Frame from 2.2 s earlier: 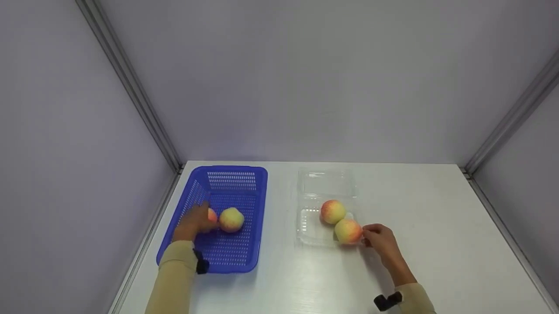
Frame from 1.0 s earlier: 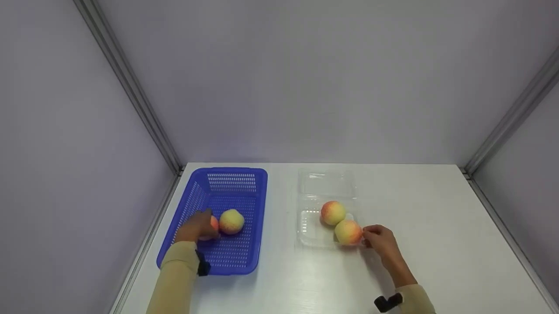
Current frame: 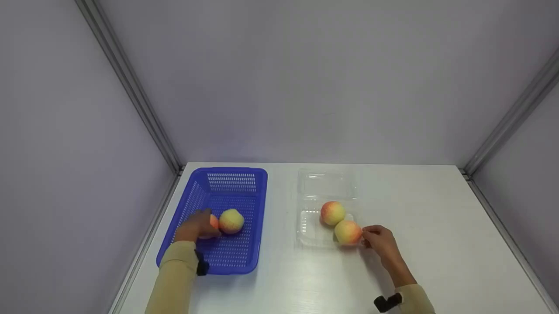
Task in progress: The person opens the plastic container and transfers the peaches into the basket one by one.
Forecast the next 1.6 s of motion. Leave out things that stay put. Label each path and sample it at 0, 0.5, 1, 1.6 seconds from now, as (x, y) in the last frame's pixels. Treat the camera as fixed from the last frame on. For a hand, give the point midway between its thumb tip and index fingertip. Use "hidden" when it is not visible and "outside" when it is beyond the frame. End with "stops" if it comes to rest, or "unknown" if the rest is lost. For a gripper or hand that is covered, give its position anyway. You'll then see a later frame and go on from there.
left hand: (216, 221) (216, 219) (217, 214) (223, 206)

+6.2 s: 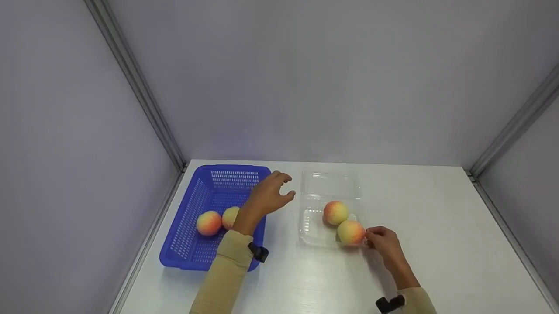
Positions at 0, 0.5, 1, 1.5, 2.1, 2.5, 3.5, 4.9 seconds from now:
left hand: (294, 185) (301, 185) (307, 185) (313, 186) (320, 190) (324, 190) (331, 194) (338, 207)

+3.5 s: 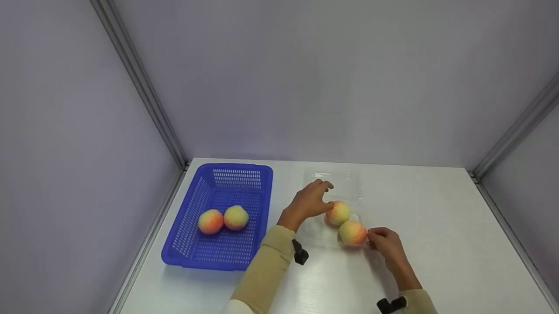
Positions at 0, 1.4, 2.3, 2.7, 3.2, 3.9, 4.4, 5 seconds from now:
yellow peach with red blush: (338, 213) (339, 213) (340, 213) (337, 215) (333, 219) stops
left hand: (333, 194) (340, 207) (345, 211) (339, 212) (338, 215) (337, 221) stops

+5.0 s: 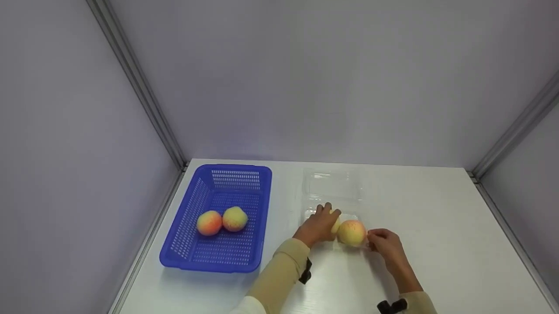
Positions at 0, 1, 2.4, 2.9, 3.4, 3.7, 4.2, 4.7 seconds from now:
yellow peach with red blush: (329, 222) (328, 220) (328, 212) (328, 210) (325, 207) (324, 205) (319, 202) (317, 201)
left hand: (337, 222) (335, 219) (335, 213) (334, 210) (332, 208) (331, 206) (326, 203) (324, 201)

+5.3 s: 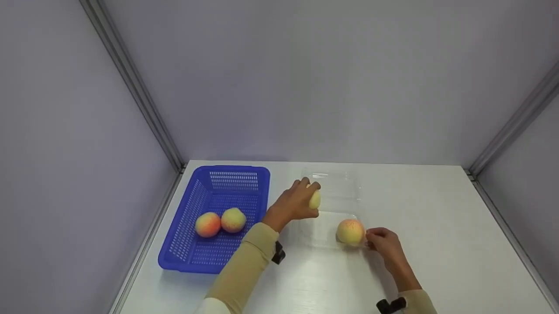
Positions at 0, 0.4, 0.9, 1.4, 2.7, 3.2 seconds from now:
yellow peach with red blush: (310, 199) (308, 197) (305, 195) (299, 193) (284, 188) (279, 187)
left hand: (318, 199) (317, 198) (312, 195) (308, 193) (293, 188) (288, 187)

